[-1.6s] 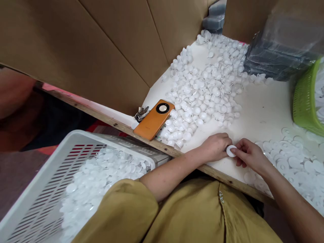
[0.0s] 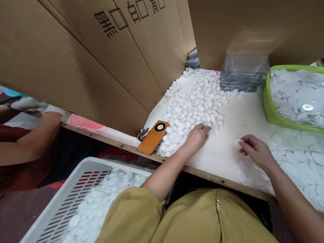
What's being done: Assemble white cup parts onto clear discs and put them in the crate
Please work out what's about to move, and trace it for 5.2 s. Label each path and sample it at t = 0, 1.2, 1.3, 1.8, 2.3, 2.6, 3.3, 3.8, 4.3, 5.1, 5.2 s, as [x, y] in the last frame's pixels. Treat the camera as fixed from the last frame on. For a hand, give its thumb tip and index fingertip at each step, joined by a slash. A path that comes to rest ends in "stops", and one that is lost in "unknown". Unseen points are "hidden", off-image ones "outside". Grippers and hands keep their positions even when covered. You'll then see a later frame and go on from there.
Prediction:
clear round disc: [240, 142] [216, 150] [216, 150] [185, 163] hidden hidden hidden hidden hidden hidden hidden
clear round disc: hidden hidden hidden hidden [244, 147] [243, 148] [222, 150] [216, 152] [215, 150] hidden hidden
left hand: [206, 137]/[209, 133] [216, 154]/[214, 150] [216, 153]/[214, 149] [183, 168]/[187, 164] [185, 140]/[187, 135] [196, 132]/[198, 130] [218, 155]/[217, 150] [218, 158]/[216, 152] [219, 155]/[215, 149] [139, 173]/[141, 172] [171, 151]/[172, 151]
right hand: [240, 142]/[241, 143] [214, 148]/[220, 147] [215, 148]/[220, 147] [235, 148]/[237, 146] [244, 150]/[241, 143] [242, 150]/[243, 146] [221, 149]/[224, 151] [214, 150]/[220, 150] [213, 150]/[219, 148] [223, 144]/[225, 144] [223, 145]/[224, 146]

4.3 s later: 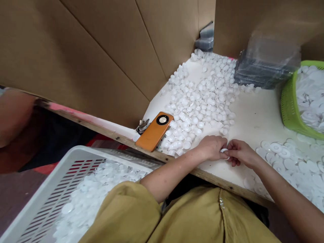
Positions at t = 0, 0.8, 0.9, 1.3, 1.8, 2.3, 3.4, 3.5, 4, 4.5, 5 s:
small white cup part: hidden hidden hidden hidden hidden hidden hidden [133, 137] [185, 146] [232, 141] [224, 147]
left hand: [228, 157]/[224, 150] [139, 172]/[141, 169] [177, 150]/[177, 149] [209, 128]/[210, 127] [204, 126]/[201, 127] [140, 147]/[139, 149] [133, 139]/[131, 140] [129, 137]/[126, 139] [188, 147]/[183, 139] [233, 146]/[235, 141] [224, 153]/[228, 145]
right hand: [224, 152]/[230, 149] [234, 146]/[235, 146] [233, 147]/[234, 147] [233, 146]/[234, 148] [234, 147]/[234, 148] [233, 150]/[234, 149] [234, 150]/[235, 149] [234, 150]/[235, 150] [233, 149]/[234, 149] [268, 139]/[268, 138] [257, 145]/[261, 143]

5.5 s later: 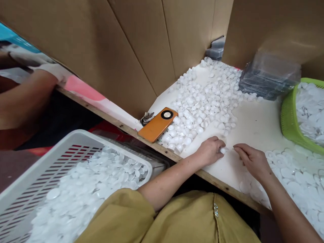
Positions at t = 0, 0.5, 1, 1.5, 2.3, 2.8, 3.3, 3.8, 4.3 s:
clear round disc: [232, 148] [224, 151] [224, 148] [225, 148] hidden hidden hidden hidden hidden
small white cup part: hidden hidden hidden hidden hidden hidden [237, 145] [241, 156] [237, 161]
left hand: [222, 155]/[225, 148] [226, 154]/[222, 152] [226, 155]/[221, 151] [227, 156]/[225, 148] [178, 155]/[175, 134] [214, 134]/[214, 123] [231, 151]/[233, 143] [243, 161]/[244, 152] [237, 165]/[241, 161]
right hand: [236, 149]/[233, 150] [223, 149]/[225, 149] [222, 148]/[228, 147] [223, 150]/[230, 151] [239, 148]/[240, 148] [255, 148]/[255, 149] [260, 168]/[259, 164] [260, 165]/[260, 166] [259, 167]/[256, 163]

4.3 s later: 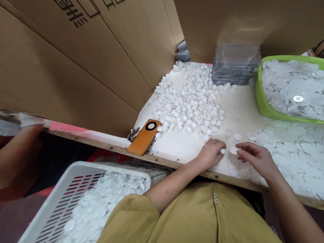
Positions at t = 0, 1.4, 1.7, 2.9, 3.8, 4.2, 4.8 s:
clear round disc: [235, 150] [217, 152] hidden hidden hidden hidden hidden
clear round disc: hidden hidden hidden [220, 145] [212, 152] hidden hidden
left hand: [223, 154]/[226, 149] [213, 155]/[210, 154] [115, 187]/[104, 191] [220, 151]/[219, 147] [208, 155]/[206, 151] [154, 159]/[155, 157] [211, 144]/[213, 144]
right hand: [238, 151]/[237, 148] [225, 144]/[228, 144] [250, 136]/[254, 135] [219, 144]/[223, 145] [223, 143]/[226, 145] [238, 140]/[240, 138] [234, 137]/[235, 135]

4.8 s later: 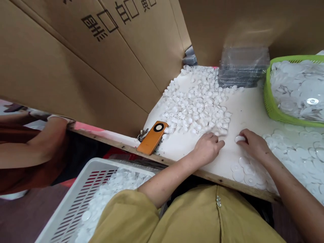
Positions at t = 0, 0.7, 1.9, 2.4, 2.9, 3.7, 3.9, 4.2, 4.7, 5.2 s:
clear round disc: [240, 140] [222, 149] hidden hidden hidden hidden hidden hidden hidden hidden
clear round disc: hidden hidden hidden [241, 146] [215, 151] [209, 152] [152, 180] hidden hidden hidden
small white cup part: hidden hidden hidden hidden hidden hidden hidden hidden [204, 143] [216, 147]
clear round disc: hidden hidden hidden hidden hidden hidden hidden hidden [229, 154] [234, 148]
left hand: [216, 147]/[217, 147] [221, 153]/[222, 150] [171, 152]/[171, 153] [211, 149]/[213, 144] [219, 154]/[215, 151] [207, 156]/[207, 151] [155, 181]/[158, 176] [165, 155]/[167, 150] [206, 147]/[207, 140] [218, 152]/[221, 143]
right hand: [239, 140]/[240, 138] [221, 147]/[226, 148] [264, 143]/[266, 143] [242, 144]/[243, 145] [213, 150]/[219, 150] [219, 152]/[224, 151] [238, 163]/[239, 162] [236, 161]/[234, 160] [229, 154]/[229, 154] [233, 146]/[234, 147]

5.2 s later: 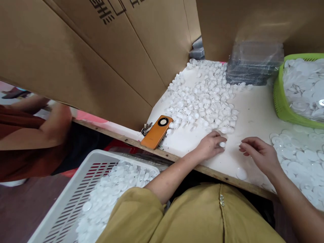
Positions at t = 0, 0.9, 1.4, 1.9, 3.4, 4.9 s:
clear round disc: [242, 146] [222, 143] [207, 151] hidden hidden hidden
clear round disc: hidden hidden hidden hidden [246, 145] [224, 150]
left hand: [224, 149]/[227, 141] [225, 149]/[222, 142] [205, 155]/[205, 149] [160, 140]/[160, 136] [228, 152]/[236, 147] [226, 153]/[226, 145]
right hand: [242, 144]/[242, 145] [221, 143]/[227, 142] [248, 136]/[250, 138] unknown

